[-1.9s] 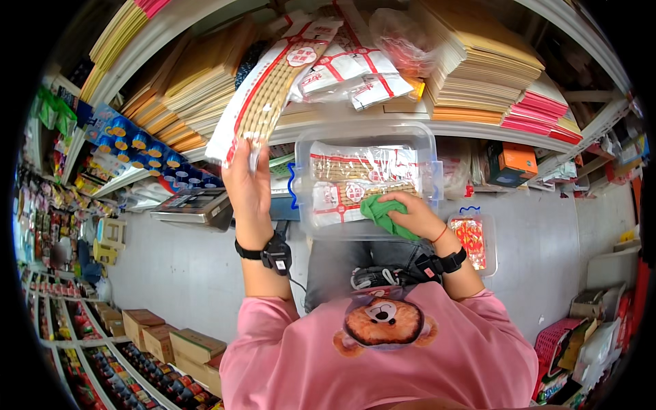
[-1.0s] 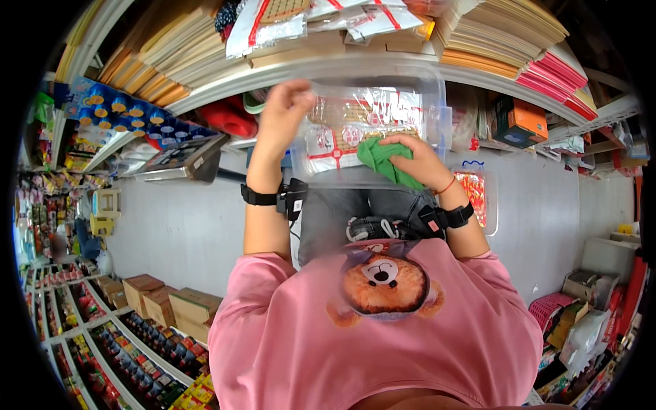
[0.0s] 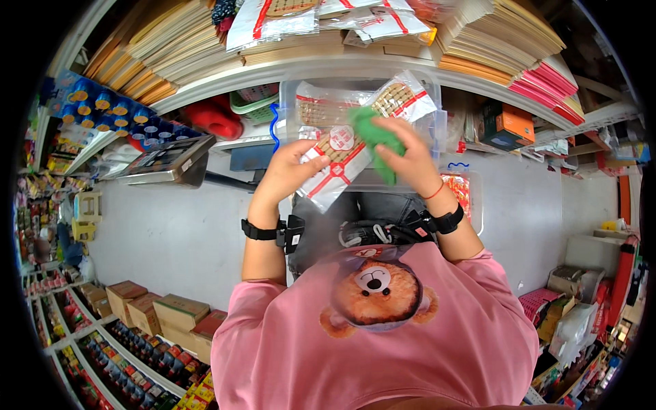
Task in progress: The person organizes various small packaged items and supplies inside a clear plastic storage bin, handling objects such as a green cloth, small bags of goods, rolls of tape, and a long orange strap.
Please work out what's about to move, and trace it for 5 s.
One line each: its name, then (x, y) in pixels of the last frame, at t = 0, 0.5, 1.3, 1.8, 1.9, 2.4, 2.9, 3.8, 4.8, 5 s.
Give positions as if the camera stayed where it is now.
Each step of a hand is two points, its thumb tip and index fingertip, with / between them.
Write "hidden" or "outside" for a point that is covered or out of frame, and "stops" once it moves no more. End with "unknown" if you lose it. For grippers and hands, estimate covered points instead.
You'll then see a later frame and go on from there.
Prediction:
green cloth: (377, 139) (400, 139) (393, 169) (392, 157) (393, 157) (410, 151) (418, 144) (400, 120) (393, 111) (402, 159)
red and white insole packet: (361, 138) (354, 119) (390, 93) outside outside hidden hidden hidden outside outside
red and white insole packet: hidden hidden hidden (344, 149) (344, 149) (358, 150) (356, 147) (352, 136) (413, 131) (392, 96)
left hand: (326, 160)/(326, 151) (310, 143)/(313, 136) (308, 134)/(305, 115) (272, 28)/(271, 17) (267, 31)/(266, 24) (337, 138)/(332, 126) (324, 151)/(320, 139) (324, 145)/(322, 142) (354, 160)/(354, 150) (320, 140)/(323, 123)
right hand: (380, 149)/(377, 121) (410, 134)/(407, 121) (410, 157)/(391, 126) (411, 150)/(391, 127) (411, 149)/(394, 127) (419, 138)/(420, 120) (432, 130)/(434, 115) (404, 128)/(416, 101) (413, 140)/(413, 118) (421, 155)/(407, 119)

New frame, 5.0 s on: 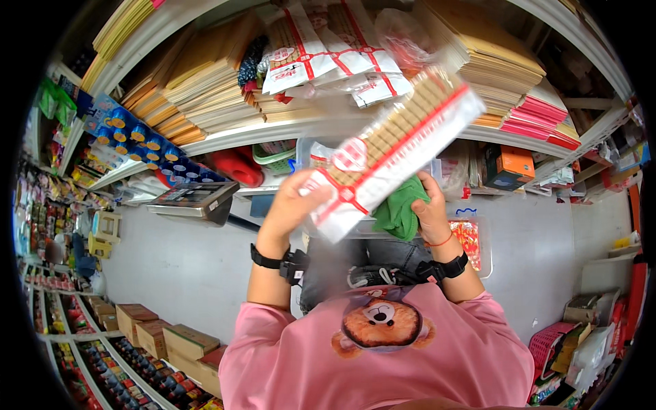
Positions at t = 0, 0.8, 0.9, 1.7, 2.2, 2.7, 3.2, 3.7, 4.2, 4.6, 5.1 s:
green cloth: (401, 208) (407, 187) (408, 187) (405, 190) (400, 176) (392, 201) (411, 219) (394, 199) (405, 196) (401, 206) (384, 228)
red and white insole packet: (390, 152) (287, 53) stops
red and white insole packet: (321, 156) (321, 156) (321, 156) (360, 173) (360, 187) (352, 176) (408, 178) (318, 63) (361, 41) stops
red and white insole packet: hidden (359, 214) (359, 214) (359, 214) (359, 214) (359, 214) (359, 214) (359, 214) (359, 214) (359, 214) (352, 195)
left hand: (327, 193)/(331, 178) (339, 169)/(337, 151) (345, 184)/(343, 160) (330, 167)/(327, 158) (340, 191)/(336, 190) (305, 188)/(306, 186) (345, 220)/(350, 206) (273, 114)/(273, 100) (305, 185)/(282, 167) (307, 198)/(302, 186) (329, 194)/(324, 171)
right hand: (416, 203)/(406, 171) (415, 189)/(418, 167) (415, 188)/(418, 167) (414, 189)/(415, 170) (399, 182)/(405, 158) (395, 194)/(394, 179) (419, 184)/(418, 171) (413, 194)/(400, 172) (416, 188)/(413, 171) (405, 203)/(405, 187) (381, 228)/(376, 212)

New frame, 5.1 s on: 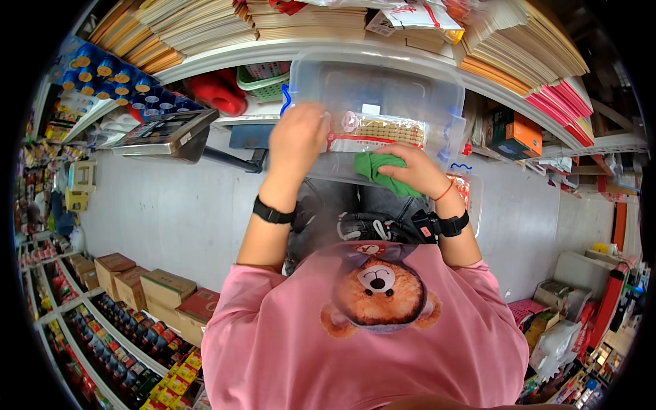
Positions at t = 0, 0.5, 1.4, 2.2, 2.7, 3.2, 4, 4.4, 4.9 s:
green cloth: (384, 172) (388, 153) (375, 154) (398, 164) (462, 127) (440, 142) (445, 145) (449, 147) (458, 163)
red and white insole packet: (371, 131) (367, 134) (360, 127) (392, 119) (345, 110) (371, 134) (374, 143) stops
left hand: (326, 126)/(324, 98) (325, 133)/(322, 129) (301, 134)/(306, 132) (314, 133)/(321, 131) (272, 109)/(271, 103) (334, 118)/(335, 104) outside (268, 0)/(269, 1) (280, 42)/(245, 17)
right hand: (382, 172)/(377, 153) (391, 156)/(389, 136) (388, 155)/(382, 138) (419, 132)/(402, 111) (469, 120)/(486, 107) (437, 125)/(460, 103) (443, 137)/(461, 109) (449, 141)/(465, 112) (459, 154)/(477, 126)

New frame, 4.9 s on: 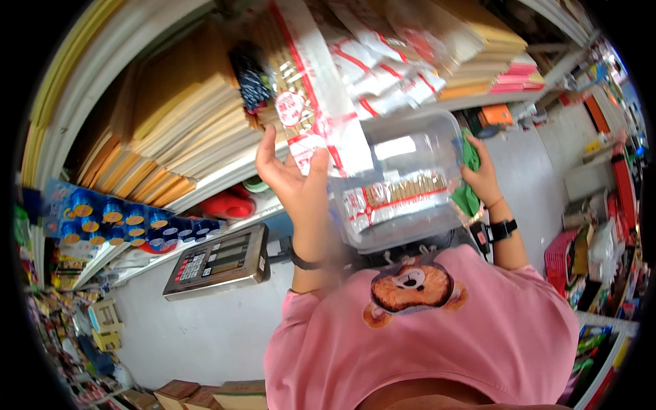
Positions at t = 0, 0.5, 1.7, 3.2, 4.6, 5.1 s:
green cloth: (467, 174) (462, 171) (461, 164) (457, 160) (454, 162) (447, 165)
clear plastic bin with blue handles: (396, 182) (403, 181) (406, 174) (402, 169) (398, 172) (408, 170)
red and white insole packet: hidden hidden hidden (301, 57) (301, 57) (314, 43)
red and white insole packet: (308, 87) (290, 120) (393, 150) (406, 144) hidden hidden
red and white insole packet: (374, 26) (374, 26) hidden (391, 133) (416, 181) (437, 194)
left hand: (324, 148)/(272, 130) (325, 199)/(328, 191) (384, 174)/(387, 160) (370, 209)/(347, 181) (398, 191)/(391, 181) (330, 96)/(329, 84)
right hand: (464, 167)/(468, 138) (460, 164)/(462, 137) (455, 159)/(456, 133) (451, 153)/(457, 129) (449, 158)/(454, 132) (451, 162)/(448, 144)

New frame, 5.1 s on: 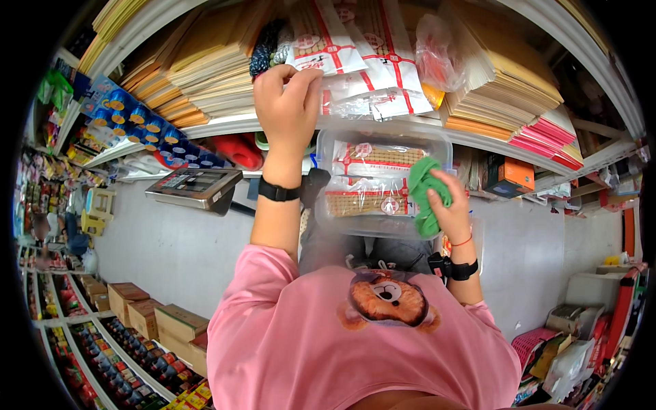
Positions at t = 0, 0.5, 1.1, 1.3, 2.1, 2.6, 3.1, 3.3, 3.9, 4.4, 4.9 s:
green cloth: (426, 193) (410, 215) (416, 226) (416, 220) (435, 205) (416, 207) (411, 210) (405, 212) (419, 206) (447, 206) (438, 204)
red and white insole packet: hidden (322, 55) (322, 55) (322, 55) (322, 55) (322, 55) (329, 93) (332, 95) (376, 158) (359, 189) (384, 167)
red and white insole packet: (321, 36) (395, 158) (412, 183) (385, 169) (378, 165) (388, 166) (388, 166) (388, 166) hidden hidden hidden
left hand: (314, 83)/(312, 72) (321, 202)/(323, 210) (354, 193)/(362, 168) (322, 169)/(339, 153) (348, 180)/(349, 174) (293, 96)/(289, 87) (286, 136)/(284, 130) (317, 142)/(310, 123) (312, 202)/(313, 161) (324, 199)/(329, 186) (347, 155)/(350, 148)
right hand: (432, 191)/(436, 173) (424, 196)/(411, 180) (430, 185)/(423, 180) (425, 195)/(418, 192) (442, 187)/(442, 179) (420, 195)/(419, 184) (412, 201)/(410, 190) (407, 203)/(403, 191) (430, 192)/(424, 182) (466, 189)/(462, 180) (453, 188)/(449, 181)

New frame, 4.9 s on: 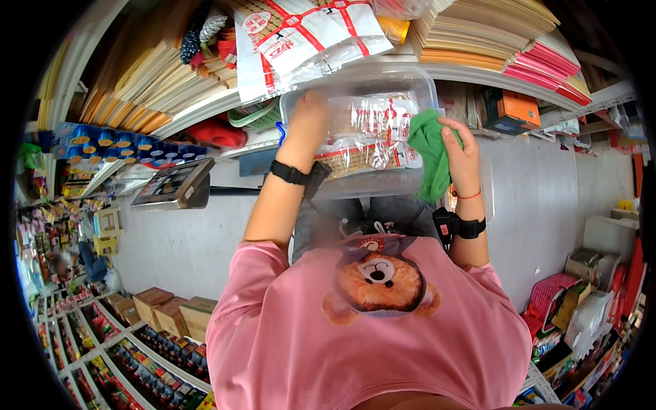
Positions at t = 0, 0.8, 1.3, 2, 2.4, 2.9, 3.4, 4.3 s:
green cloth: (430, 152) (401, 176) (388, 164) (422, 195) (434, 194) (415, 146) (400, 164) (394, 198)
red and white insole packet: (279, 26) (279, 26) (266, 26) (386, 114) (359, 154) (363, 161) (357, 161) (357, 161)
red and white insole packet: (256, 64) (256, 64) (256, 64) (256, 64) (256, 64) (256, 64) (256, 64) (311, 101)
left hand: (321, 113)/(323, 105) (325, 104)/(320, 94) (275, 88)/(273, 74) (348, 157)/(341, 130) (328, 156)/(319, 126) (319, 166)/(318, 136) (334, 160)/(330, 142) (300, 147)/(285, 127)
right hand: (445, 131)/(440, 123) (386, 155)/(398, 147) (376, 148)/(377, 133) (395, 174)/(387, 159) (412, 172)/(413, 156) (418, 144)/(417, 129) (401, 163)/(396, 146) (384, 144)/(371, 134)

